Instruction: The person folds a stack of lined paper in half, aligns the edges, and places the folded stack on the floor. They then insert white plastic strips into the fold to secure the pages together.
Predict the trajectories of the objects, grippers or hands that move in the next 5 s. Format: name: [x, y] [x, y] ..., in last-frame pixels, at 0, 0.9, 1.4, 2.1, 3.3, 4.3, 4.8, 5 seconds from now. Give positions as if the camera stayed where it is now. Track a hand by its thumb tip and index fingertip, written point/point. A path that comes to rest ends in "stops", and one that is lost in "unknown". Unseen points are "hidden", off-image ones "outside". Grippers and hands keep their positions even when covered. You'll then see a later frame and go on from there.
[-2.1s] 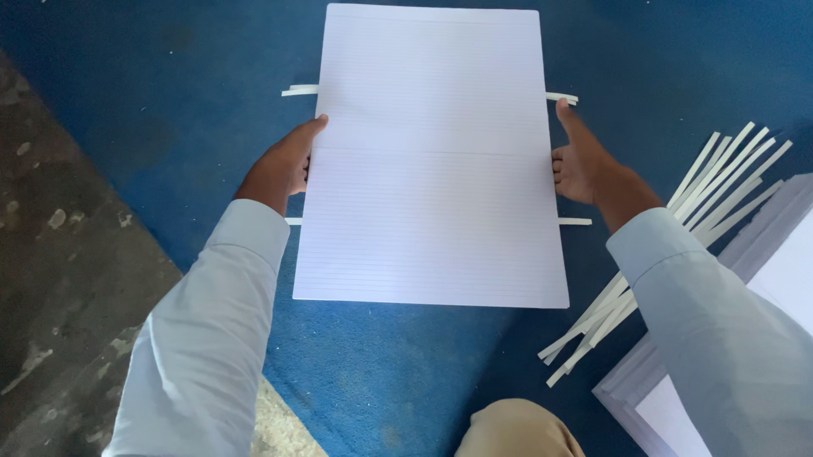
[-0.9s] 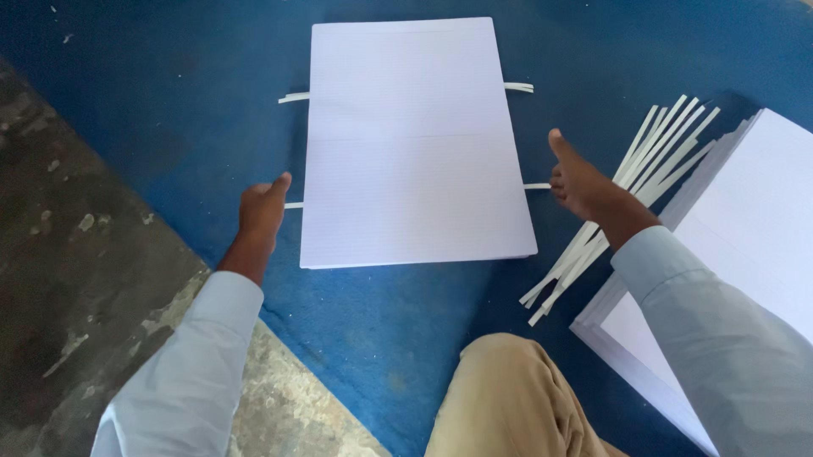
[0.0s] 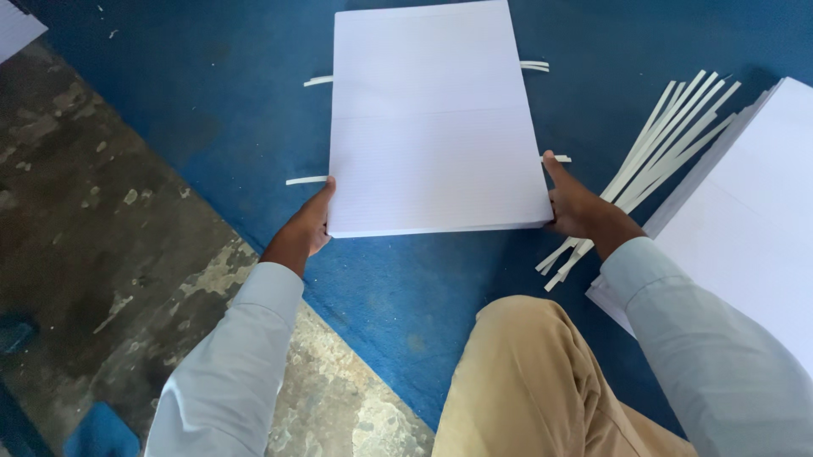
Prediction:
left hand: [333, 178]/[338, 193] [355, 242]/[319, 179] [349, 239]/[320, 183] [350, 241]/[320, 186] [340, 236]/[321, 192] [346, 197]/[342, 200] [349, 196]/[340, 199] [347, 202]/[348, 205]
right hand: [550, 148]/[540, 195] [527, 230]/[544, 194] [530, 226]/[544, 205] [526, 226]/[541, 208] [532, 226]/[543, 211] [550, 152]/[546, 200] [546, 147]/[542, 192] [544, 147]/[539, 186]

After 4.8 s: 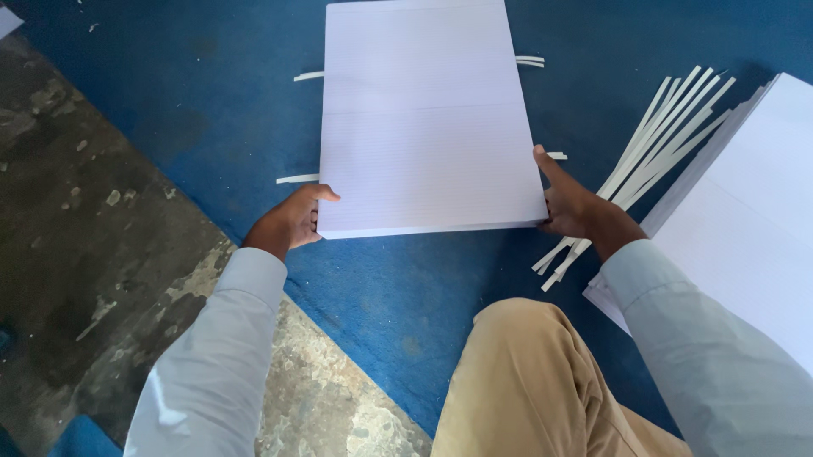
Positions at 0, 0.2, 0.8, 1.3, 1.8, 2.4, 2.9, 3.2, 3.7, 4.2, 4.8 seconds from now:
stack of lined paper: [423, 109] [422, 112] [425, 105] [421, 105] [422, 108] [429, 101] [427, 96] [433, 96] [431, 98] [431, 96] [428, 91]
left hand: [338, 197]/[329, 199] [336, 202]/[337, 205] [351, 244]/[330, 207] [336, 234]/[307, 194] [303, 205]/[306, 189] [339, 110]/[311, 107] [345, 91]/[327, 106] [349, 83]/[337, 100] [357, 87]/[336, 98] [360, 82]/[339, 95] [363, 82]/[335, 96]
right hand: [541, 143]/[536, 189] [539, 144]/[533, 183] [516, 187]/[530, 194] [512, 228]/[528, 198] [525, 198]/[554, 193] [535, 89]/[544, 111] [523, 61]/[518, 91] [529, 54]/[520, 83] [526, 48]/[523, 82] [524, 39]/[519, 82] [522, 32]/[516, 75]

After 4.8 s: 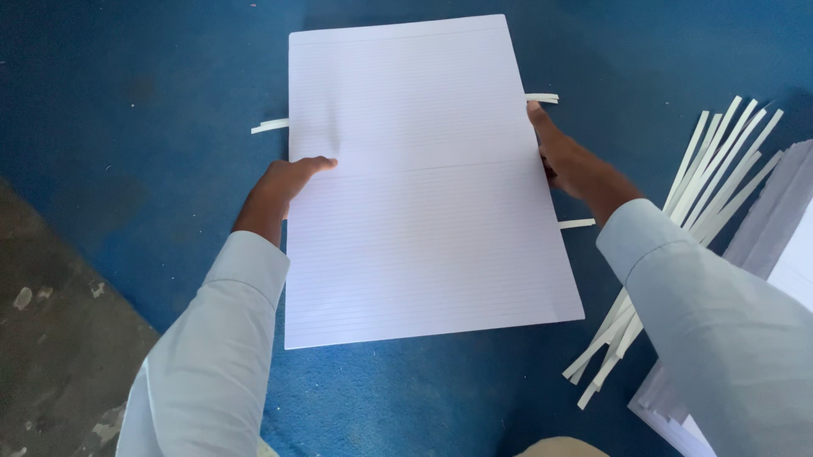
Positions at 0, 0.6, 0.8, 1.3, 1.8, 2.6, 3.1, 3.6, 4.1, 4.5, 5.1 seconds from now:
stack of lined paper: [417, 168] [421, 174] [421, 174] [416, 178] [423, 178] [415, 174] [407, 177] [408, 175] [406, 179] [410, 180] [401, 181]
left hand: [337, 164]/[305, 172] [306, 212]/[251, 199] [272, 245]/[248, 230] [294, 264]/[295, 271] [300, 262]/[304, 269] [305, 267]/[295, 275] [327, 348]/[263, 293] [328, 342]/[268, 293] [310, 332]/[290, 296] [298, 312]/[291, 294] [277, 311]/[289, 296]
right hand: [529, 102]/[519, 137] [598, 152]/[579, 194] [601, 187]/[592, 210] [563, 225]/[545, 258] [573, 217]/[554, 240] [555, 232]/[540, 247] [554, 322]/[546, 280] [548, 314]/[547, 286] [552, 270]/[556, 278] [578, 242]/[560, 277] [583, 253]/[561, 279]

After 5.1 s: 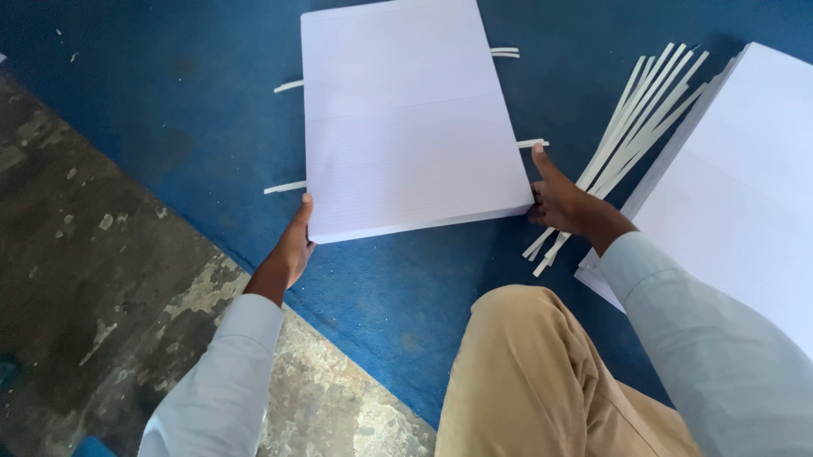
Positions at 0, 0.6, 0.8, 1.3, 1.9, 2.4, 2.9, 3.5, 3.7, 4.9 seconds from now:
white plastic strip: hidden hidden hidden hidden hidden hidden [624, 187] [603, 166] [558, 160] [481, 90]
left hand: [306, 193]/[312, 203] [352, 180]/[353, 174] [426, 168]/[430, 165] [564, 218]/[555, 218] [547, 236]/[544, 231] [545, 232]/[542, 227] [576, 227]/[568, 223] [557, 184]/[551, 190] [497, 176]/[491, 182] [429, 88]/[437, 92]
right hand: [541, 143]/[533, 187] [627, 127]/[585, 164] [640, 137]/[593, 167] [657, 204]/[647, 224] [654, 229]/[651, 241] [654, 228]/[650, 240] [646, 225]/[646, 240] [616, 150]/[605, 160] [613, 138]/[608, 151] [555, 77]/[554, 92]

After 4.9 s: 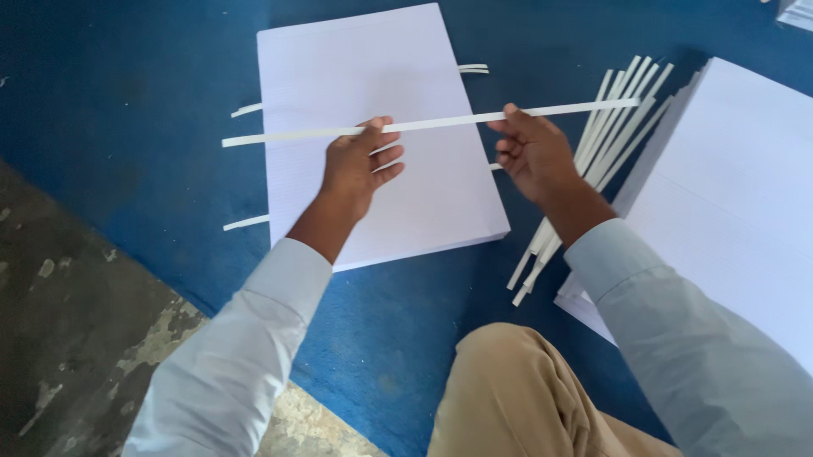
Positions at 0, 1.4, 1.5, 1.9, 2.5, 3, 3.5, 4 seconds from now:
white plastic strip: [432, 123] [356, 49] [356, 46] [370, 58] [363, 66] stops
left hand: [377, 122]/[388, 124] [245, 60]/[251, 66] [248, 55]/[255, 62] [256, 73]/[252, 72] [366, 91]/[361, 80] [417, 101]/[416, 92] [523, 161]/[521, 167] [540, 250]/[529, 237]
right hand: [508, 104]/[509, 120] [489, 31]/[486, 42] [489, 26]/[485, 37] [502, 51]/[508, 61] [485, 92]/[495, 84] [529, 121]/[535, 119] [567, 149]/[569, 148] [589, 162]/[588, 173]

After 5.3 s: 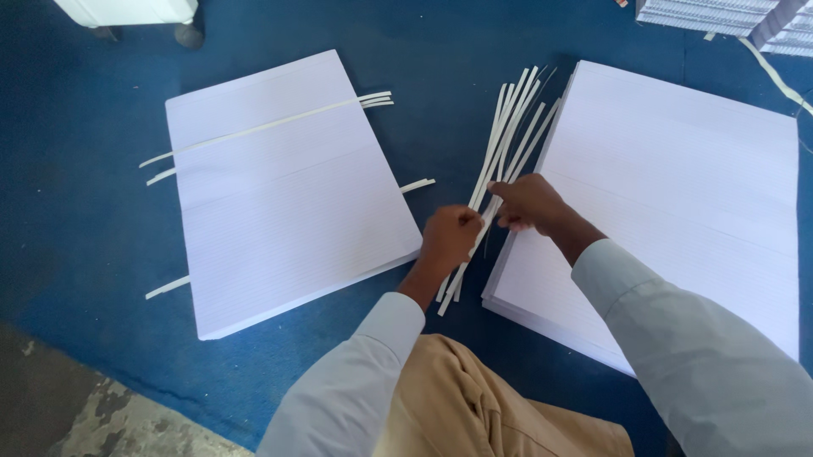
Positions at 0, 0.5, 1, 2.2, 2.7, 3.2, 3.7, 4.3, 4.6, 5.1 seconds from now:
white plastic strip: [497, 190] [454, 197] [383, 203] [304, 239] [307, 244] [307, 239] [313, 235] [318, 235] [316, 234] [310, 234]
left hand: [481, 220]/[482, 224] [429, 219]/[432, 229] [325, 234]/[322, 246] [185, 291]/[176, 302] [186, 288]/[187, 291] [178, 287]/[168, 297] [186, 278]/[188, 277] [213, 257]/[212, 254] [219, 251]/[217, 246] [238, 233]/[238, 227]
right hand: [492, 184]/[503, 209] [474, 164]/[471, 172] [462, 150]/[462, 159] [418, 186]/[423, 192] [417, 191]/[424, 196] [418, 187]/[421, 199] [433, 187]/[438, 196] [439, 205]/[427, 183] stops

